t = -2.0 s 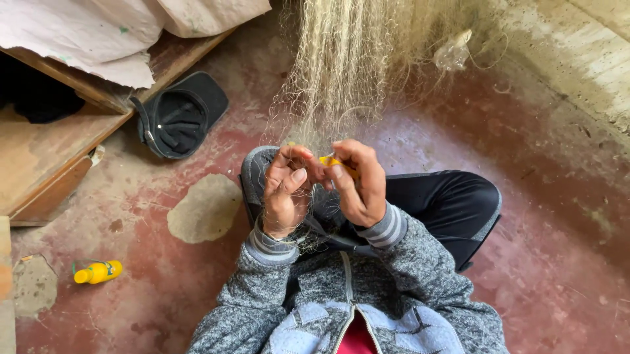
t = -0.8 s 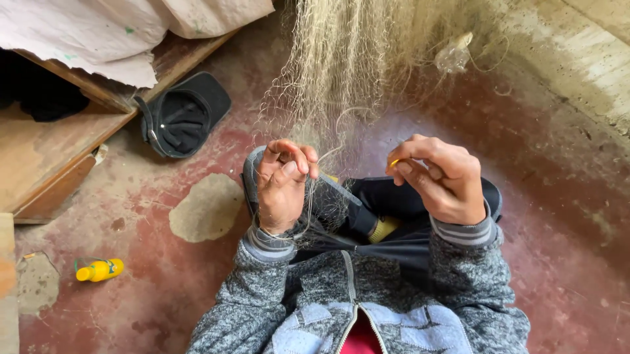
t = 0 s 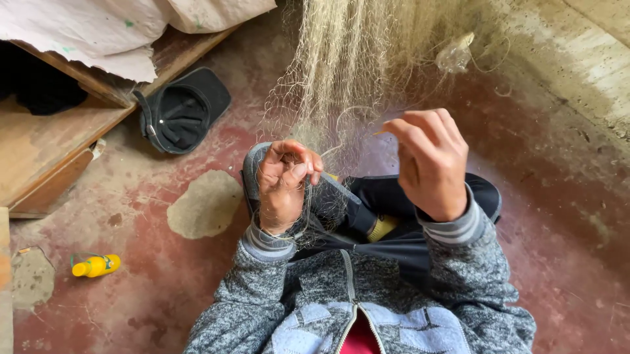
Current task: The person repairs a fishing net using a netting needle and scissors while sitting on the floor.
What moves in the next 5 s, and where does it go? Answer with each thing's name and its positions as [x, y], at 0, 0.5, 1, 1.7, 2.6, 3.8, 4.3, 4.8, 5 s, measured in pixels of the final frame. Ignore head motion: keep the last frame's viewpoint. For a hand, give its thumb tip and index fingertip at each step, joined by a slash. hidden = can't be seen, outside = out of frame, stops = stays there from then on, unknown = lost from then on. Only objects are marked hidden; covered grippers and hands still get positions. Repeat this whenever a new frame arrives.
pale fishing net: [337, 84] [331, 76] [321, 80] [332, 84] [332, 85] [335, 73] stops
yellow netting needle: hidden hidden hidden [340, 138] [341, 141] [343, 134] [348, 174] [364, 181] [367, 189]
left hand: [302, 168]/[301, 150] [305, 168]/[305, 153] [301, 169]/[304, 155] [304, 162]/[298, 150] [311, 158]/[297, 144] [311, 164]/[298, 142] [294, 167]/[295, 147] [302, 168]/[295, 152] [306, 167]/[293, 150]
right hand: [407, 129]/[384, 126] [319, 140]/[321, 145] [320, 148]/[325, 147] [361, 131]/[345, 130] [360, 133]/[347, 134] [337, 134]/[336, 124] [316, 155]/[319, 146] [329, 157]/[329, 158] [333, 163]/[333, 164]

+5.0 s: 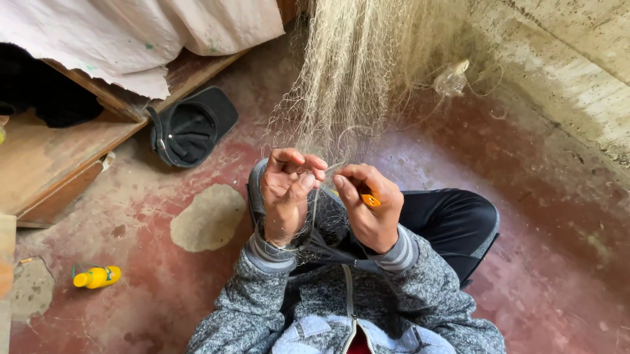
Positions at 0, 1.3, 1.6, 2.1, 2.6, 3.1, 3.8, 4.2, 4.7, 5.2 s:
pale fishing net: [341, 88] [340, 104] [340, 105] [356, 107] [355, 93] [338, 84] [338, 87] [335, 90] [338, 90] [339, 93]
yellow netting needle: [369, 199] [320, 191] [324, 194] [412, 237] [396, 189] hidden hidden [326, 171] [325, 177] [354, 160]
left hand: [312, 178]/[300, 162] [294, 166]/[286, 148] [298, 168]/[290, 149] [321, 174]/[311, 158] [326, 184]/[315, 165] [326, 182]/[313, 160] [324, 183]/[314, 162] [317, 176]/[310, 156] [311, 170]/[305, 154] [313, 180]/[303, 155]
right hand: [337, 174]/[337, 175] [337, 188]/[338, 173] [323, 189]/[318, 195] [418, 230]/[427, 215] [401, 187]/[386, 179] [342, 137]/[340, 149] [331, 146]/[332, 157] [335, 155]/[331, 164] [329, 166]/[332, 165] [354, 156]/[350, 150]

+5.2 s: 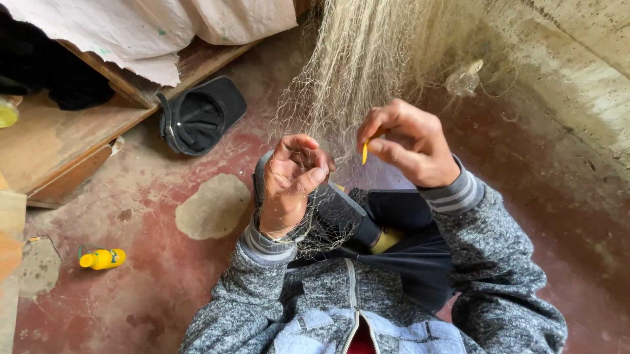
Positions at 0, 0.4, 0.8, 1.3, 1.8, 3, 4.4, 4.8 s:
pale fishing net: [352, 84] [354, 85] [356, 86] [355, 88] [356, 93] [355, 92] [366, 90] [365, 90]
yellow netting needle: [365, 150] [381, 135] [370, 131] [408, 182] [388, 181] [426, 129] [421, 187] [372, 258]
left hand: [322, 170]/[313, 144] [323, 175]/[315, 149] [312, 171]/[308, 147] [314, 167]/[309, 151] [319, 170]/[313, 152] [318, 164]/[312, 154] [320, 173]/[304, 156] [334, 174]/[311, 166]
right hand: [365, 147]/[361, 140] [383, 131]/[381, 124] [378, 131]/[370, 121] [405, 189]/[399, 183] [374, 189]/[360, 177] [390, 136]/[383, 133] [394, 184]/[386, 181] [350, 254]/[343, 245]

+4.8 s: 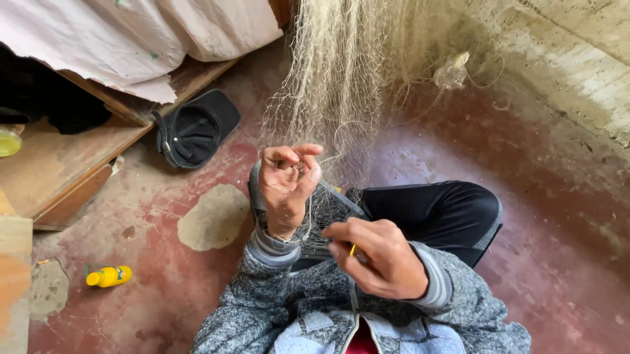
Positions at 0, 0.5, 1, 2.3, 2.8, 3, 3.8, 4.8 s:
pale fishing net: [337, 88] [331, 87] [326, 80] [331, 78] [335, 79] [332, 80] [348, 80] [346, 73]
yellow netting needle: [354, 250] [391, 139] hidden [316, 157] [368, 140] [351, 154] [344, 207] [370, 187]
left hand: [316, 172]/[293, 166] [295, 157]/[282, 157] [292, 148]/[280, 149] [303, 152]/[295, 153] [299, 151]/[291, 150] [296, 152]/[287, 149] [338, 149]/[328, 148] [315, 148]/[308, 148]
right hand: [332, 247]/[326, 239] [360, 130]/[356, 129] [334, 143]/[325, 147] [320, 151]/[314, 150] [345, 139]/[343, 133] [343, 160]/[334, 152] [343, 202]/[331, 197] [357, 184]/[347, 179]

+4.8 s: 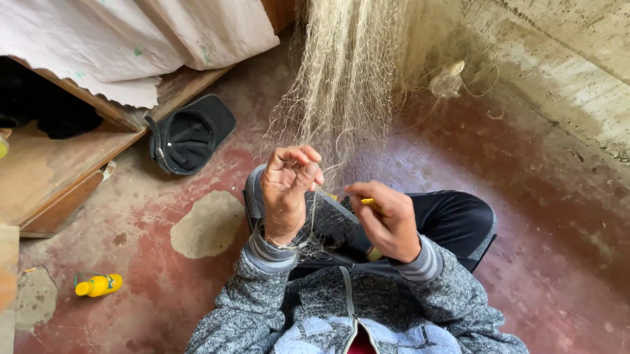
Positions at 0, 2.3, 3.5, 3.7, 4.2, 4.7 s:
yellow netting needle: [367, 202] [425, 324] [410, 326] stops
green-handled scissors: hidden hidden hidden [522, 211] [351, 181] [341, 175]
left hand: [313, 164]/[305, 164] [280, 158]/[293, 157] [289, 149]/[303, 144] [283, 150]/[298, 146] [289, 159]/[304, 152] [288, 163]/[303, 157]
right hand: [356, 201]/[345, 195] [478, 309]/[489, 312] [502, 245]/[496, 234] [515, 227]/[516, 218] [360, 200]/[362, 175] [348, 195]/[348, 169]

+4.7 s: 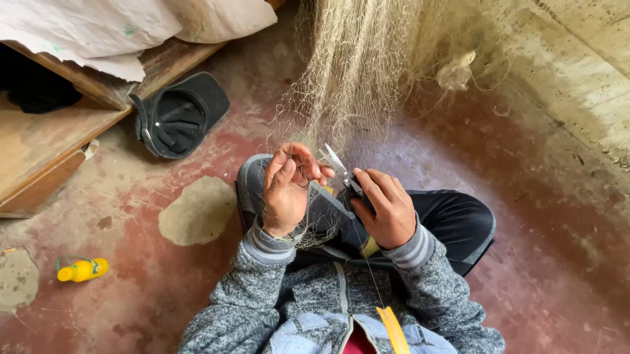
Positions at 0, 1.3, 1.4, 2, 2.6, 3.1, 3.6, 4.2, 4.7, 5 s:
pale fishing net: [352, 84] [371, 90] [371, 92] [456, 91] [450, 75] [433, 74] [424, 95] [487, 111] [512, 114] [445, 89]
green-handled scissors: [348, 178] [346, 216] [348, 218] [365, 232] stops
left hand: [290, 162]/[306, 154] [289, 143]/[324, 122] [299, 149]/[333, 128] [371, 205]/[385, 151] [391, 196]/[374, 157] [373, 187]/[383, 168] [375, 192]/[364, 160] [408, 144]/[420, 143] [409, 121]/[429, 129] [323, 151]/[368, 142]
right hand: [351, 196]/[354, 170] [357, 232]/[348, 215] [351, 220]/[348, 204] [543, 228]/[478, 160] [554, 192]/[494, 144] [516, 192]/[448, 147] [496, 187]/[424, 150] outside/[621, 219] outside [553, 197]/[526, 172]

